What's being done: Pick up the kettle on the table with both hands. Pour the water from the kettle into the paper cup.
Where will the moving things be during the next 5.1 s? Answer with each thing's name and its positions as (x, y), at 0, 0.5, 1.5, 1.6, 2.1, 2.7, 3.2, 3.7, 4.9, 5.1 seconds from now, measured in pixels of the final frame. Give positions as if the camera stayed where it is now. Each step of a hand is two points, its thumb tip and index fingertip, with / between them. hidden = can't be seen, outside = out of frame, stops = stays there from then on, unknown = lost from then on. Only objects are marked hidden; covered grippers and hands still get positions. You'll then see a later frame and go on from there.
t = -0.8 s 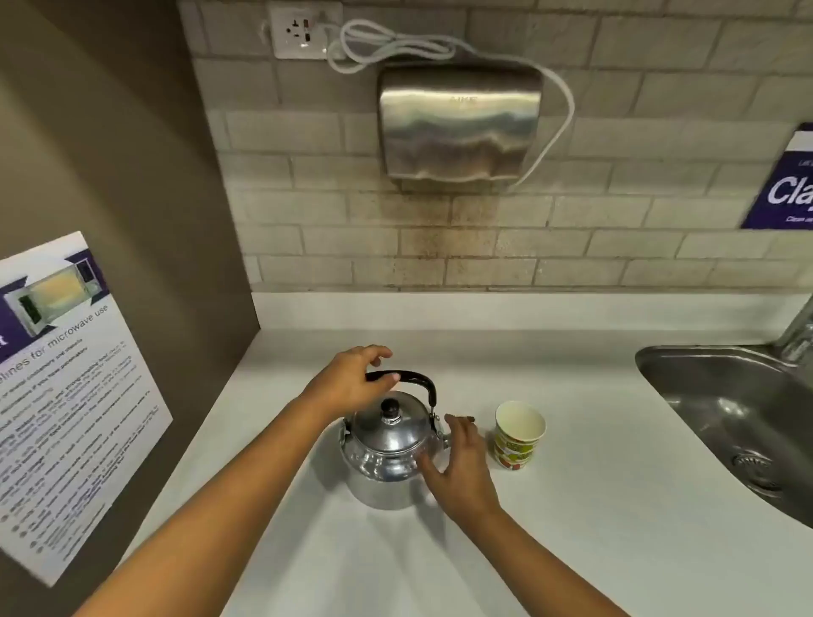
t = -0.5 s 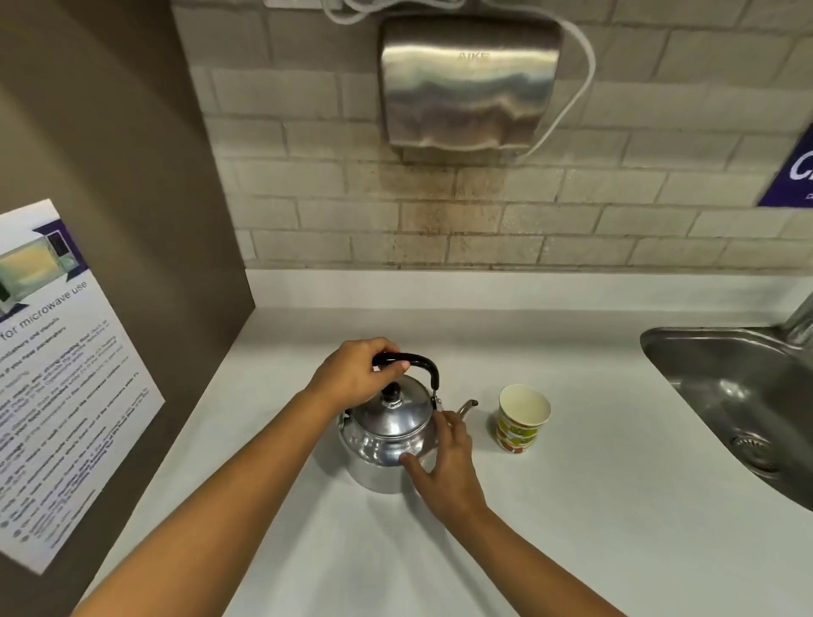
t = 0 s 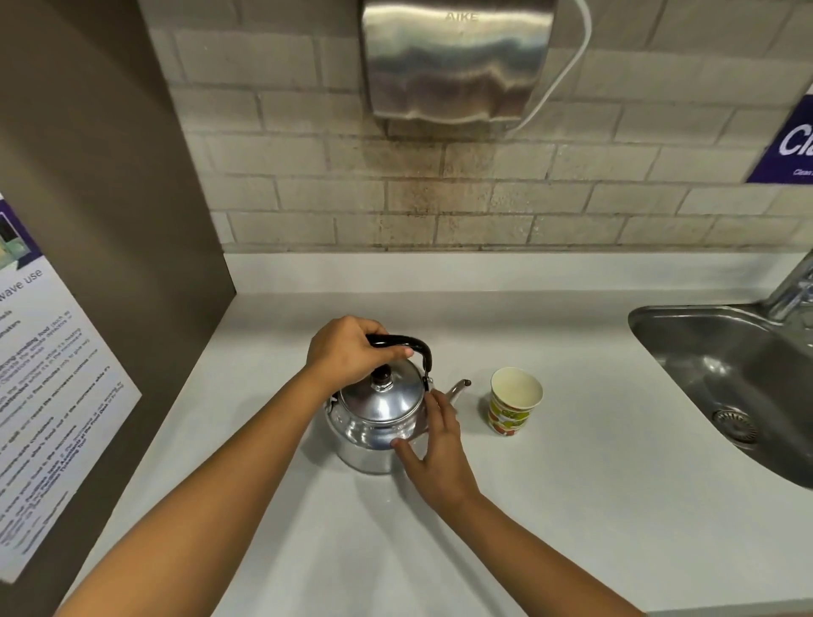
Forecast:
silver kettle with black handle: (379, 412) (379, 380) (394, 404) (392, 408) (398, 386) (412, 380) (422, 377) (427, 374) (427, 352) (426, 351)
left hand: (414, 349)/(392, 354) (418, 297)/(392, 306) (384, 292)/(373, 312) (389, 292)/(372, 312) (423, 282)/(401, 294) (464, 299)/(439, 311) (491, 310)/(461, 316) (504, 310)/(469, 314) (520, 297)/(490, 296) (520, 298)/(488, 295)
right hand: (393, 434)/(424, 384) (412, 386)/(435, 343) (433, 301)/(423, 285) (431, 305)/(422, 286) (434, 374)/(455, 336) (433, 396)/(456, 366) (440, 395)/(462, 371) (445, 394)/(464, 374) (444, 375)/(460, 361) (443, 373)/(460, 359)

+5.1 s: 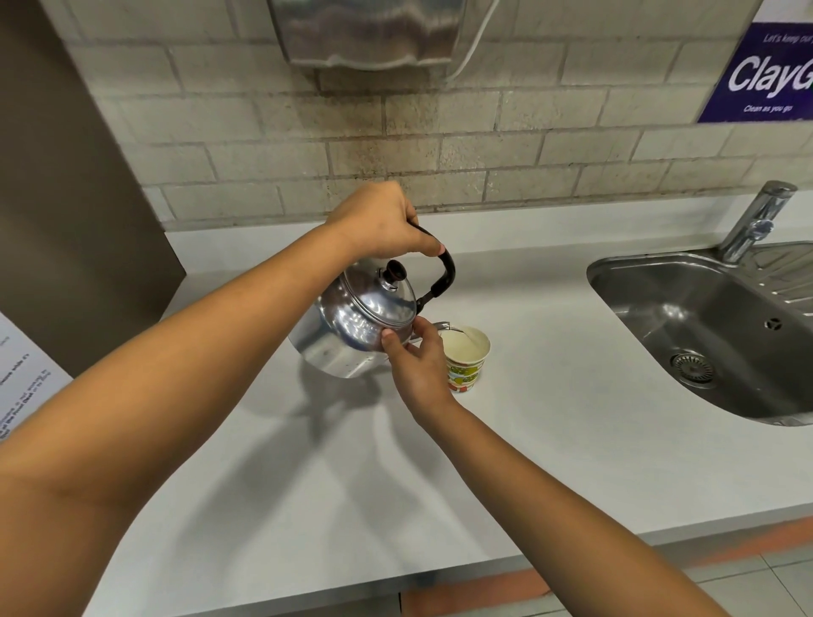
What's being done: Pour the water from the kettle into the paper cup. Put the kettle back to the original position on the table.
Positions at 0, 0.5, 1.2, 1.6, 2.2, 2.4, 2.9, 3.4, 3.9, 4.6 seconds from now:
silver kettle with black handle: (360, 312) (357, 310) (356, 310) (355, 308) (354, 309) (356, 309) (346, 323) (329, 356) (322, 373) (320, 378)
left hand: (446, 248)/(417, 249) (447, 247)/(417, 248) (448, 248)/(417, 247) (446, 247)/(414, 246) (449, 247)/(415, 247) (452, 248)/(419, 248) (416, 252)/(385, 258) (348, 274)/(325, 291) (334, 299)/(318, 311) (322, 301)/(310, 315)
right hand: (380, 332)/(401, 318) (379, 332)/(399, 318) (379, 330)/(399, 315) (378, 328)/(397, 315) (379, 330)/(396, 315) (380, 330)/(397, 316) (370, 342)/(394, 323) (351, 367)/(372, 336) (342, 386)/(362, 356) (346, 389)/(363, 360)

